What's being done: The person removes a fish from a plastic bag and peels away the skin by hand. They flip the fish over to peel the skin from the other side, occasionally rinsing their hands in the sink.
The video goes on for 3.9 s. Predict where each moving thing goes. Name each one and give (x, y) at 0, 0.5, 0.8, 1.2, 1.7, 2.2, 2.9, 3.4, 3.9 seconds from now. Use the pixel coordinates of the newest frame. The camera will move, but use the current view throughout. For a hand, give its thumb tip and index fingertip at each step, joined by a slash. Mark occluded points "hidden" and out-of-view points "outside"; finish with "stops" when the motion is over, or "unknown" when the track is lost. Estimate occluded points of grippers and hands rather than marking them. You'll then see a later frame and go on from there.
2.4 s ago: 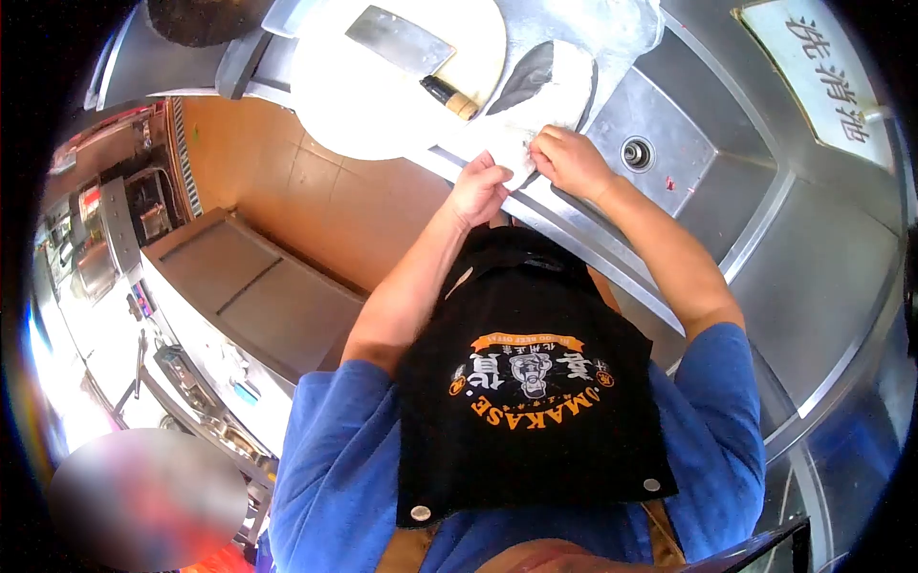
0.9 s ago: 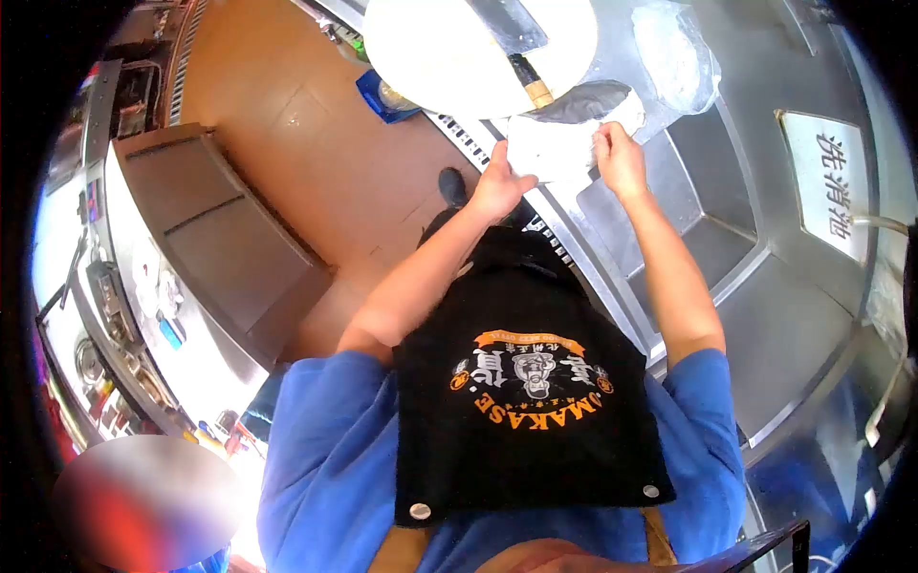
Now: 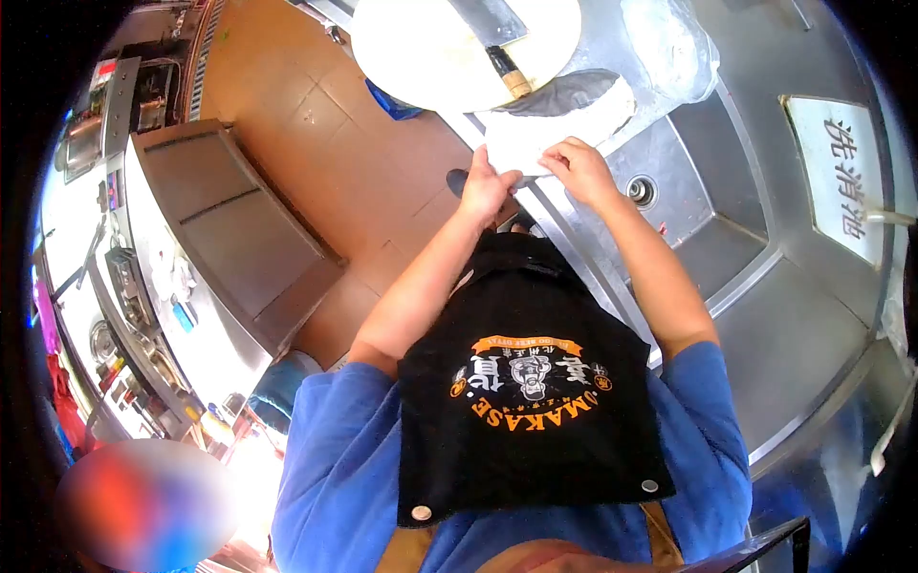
left hand: (522, 175)/(504, 148) (505, 171)/(490, 147) (504, 181)/(488, 170) (538, 167)/(543, 168) (549, 154)/(539, 165) (551, 159)/(542, 167) (545, 150)/(536, 158) (534, 152)/(532, 159) (506, 148)/(508, 153)
right hand: (548, 164)/(550, 157) (651, 141)/(655, 140) (859, 140)/(859, 126) (599, 133)/(598, 123) (563, 150)/(569, 153) (564, 135)/(559, 138) (550, 144)/(556, 139) (723, 58)/(725, 54) (652, 83)/(656, 78)

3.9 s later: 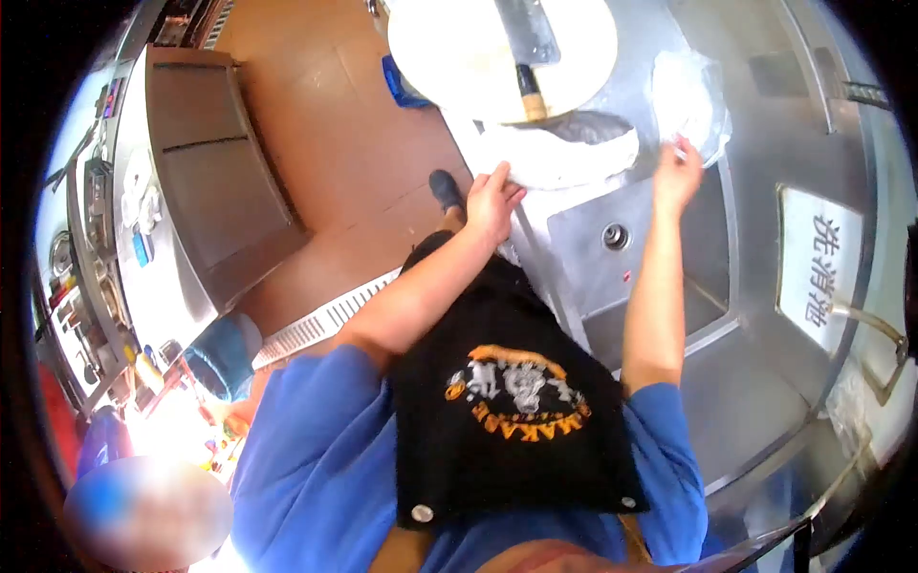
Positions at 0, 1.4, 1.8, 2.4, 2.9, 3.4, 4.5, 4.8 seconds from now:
left hand: (506, 165)/(506, 171) (507, 174)/(505, 177) (486, 174)/(490, 167) (529, 176)/(519, 169) (525, 193)/(524, 175) (520, 193)/(525, 169) (519, 190)/(523, 170) (512, 191)/(515, 169)
right hand: (663, 142)/(668, 138) (535, 171)/(539, 168) (638, 155)/(643, 158) (572, 151)/(572, 133) (564, 151)/(569, 150) (540, 169)/(546, 160) (550, 174)/(554, 168) (613, 158)/(615, 160)

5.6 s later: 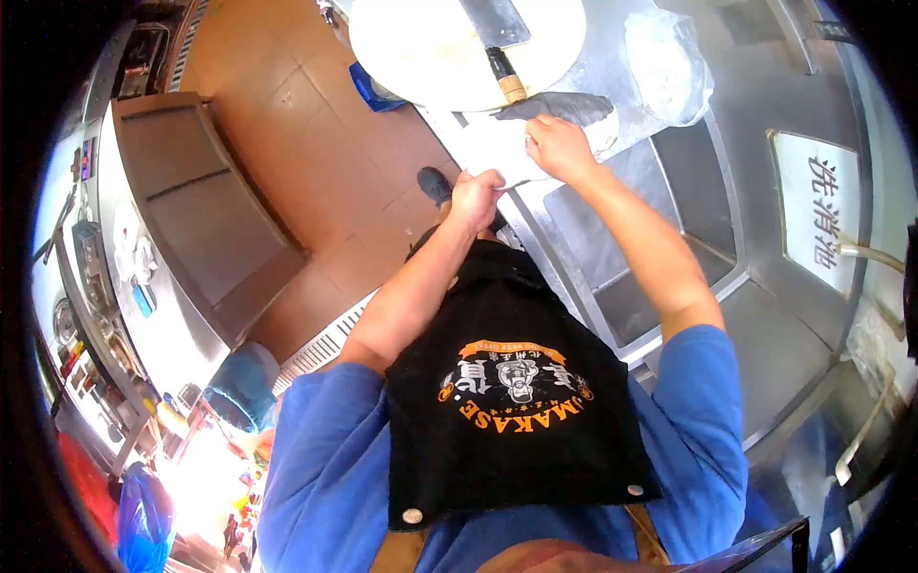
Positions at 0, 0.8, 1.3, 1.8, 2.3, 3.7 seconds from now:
left hand: (499, 182)/(500, 158) (516, 169)/(509, 150) (500, 161)/(498, 147) (512, 172)/(508, 166) (506, 173)/(504, 160) (519, 175)/(511, 159)
right hand: (533, 139)/(538, 133) (534, 156)/(536, 146) (643, 123)/(644, 121) (698, 94)/(695, 97) (539, 146)/(540, 143) (575, 161)/(580, 162)

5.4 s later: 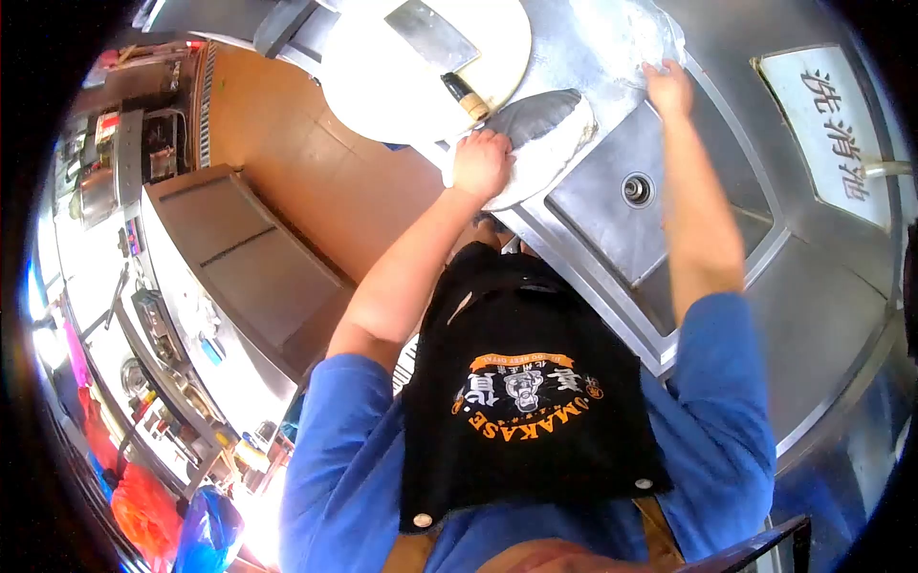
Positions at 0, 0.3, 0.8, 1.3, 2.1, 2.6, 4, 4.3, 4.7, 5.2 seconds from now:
left hand: (508, 159)/(504, 153) (510, 159)/(507, 151) (526, 165)/(515, 159) (520, 163)/(514, 163) (516, 174)/(517, 165) (524, 166)/(514, 159) (528, 167)/(517, 161) (527, 158)/(518, 150) (536, 172)/(524, 158) (533, 167)/(521, 156)
right hand: (644, 65)/(666, 64) (547, 167)/(549, 165) (535, 166)/(537, 167) (530, 155)/(527, 162) (531, 168)/(531, 176) (534, 175)/(538, 176) (533, 168)/(537, 173) (539, 173)/(547, 179) (547, 173)/(542, 178) (538, 168)/(540, 181)

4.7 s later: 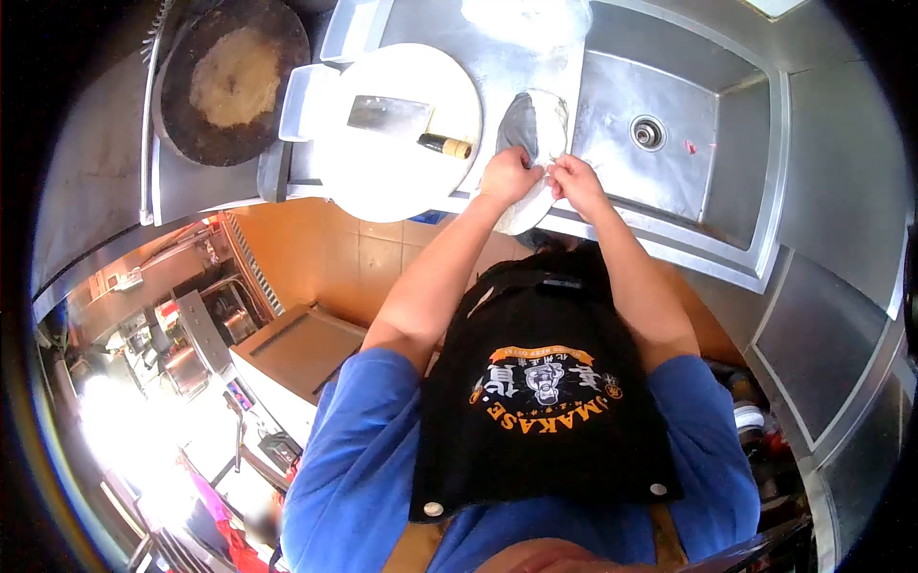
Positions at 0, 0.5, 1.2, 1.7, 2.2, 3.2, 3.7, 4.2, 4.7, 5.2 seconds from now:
left hand: (539, 170)/(523, 166) (533, 168)/(518, 165) (527, 166)/(514, 166) (509, 166)/(501, 168) (520, 162)/(510, 157) (539, 166)/(529, 167) (517, 161)/(506, 172) (520, 156)/(513, 158) (522, 164)/(514, 164) (517, 155)/(516, 167)
right hand: (548, 165)/(548, 172) (538, 167)/(548, 176) (608, 151)/(612, 157) unknown

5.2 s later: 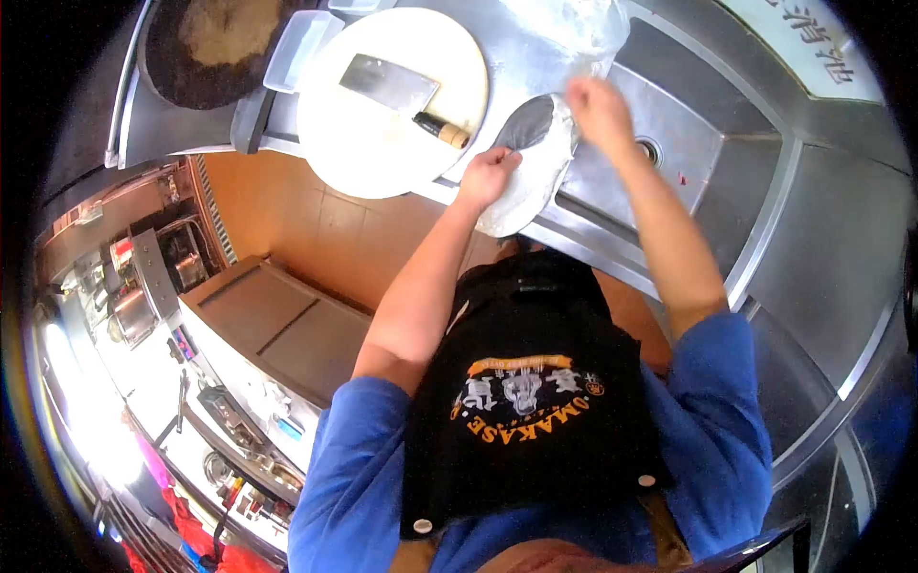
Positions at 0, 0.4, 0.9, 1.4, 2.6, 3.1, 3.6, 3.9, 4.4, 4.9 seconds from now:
left hand: (517, 157)/(512, 167) (519, 159)/(513, 172) (517, 147)/(513, 155) (546, 170)/(531, 165) (526, 164)/(514, 173) (515, 151)/(504, 160) (515, 154)/(505, 163) stops
right hand: (569, 94)/(571, 90) (535, 170)/(538, 168) (587, 198)/(589, 192) (547, 165)/(545, 175) (574, 163)/(576, 163) (552, 153)/(561, 152) (560, 188)/(558, 183) (537, 179)/(545, 182) (572, 185)/(568, 180) (546, 179)/(553, 180)

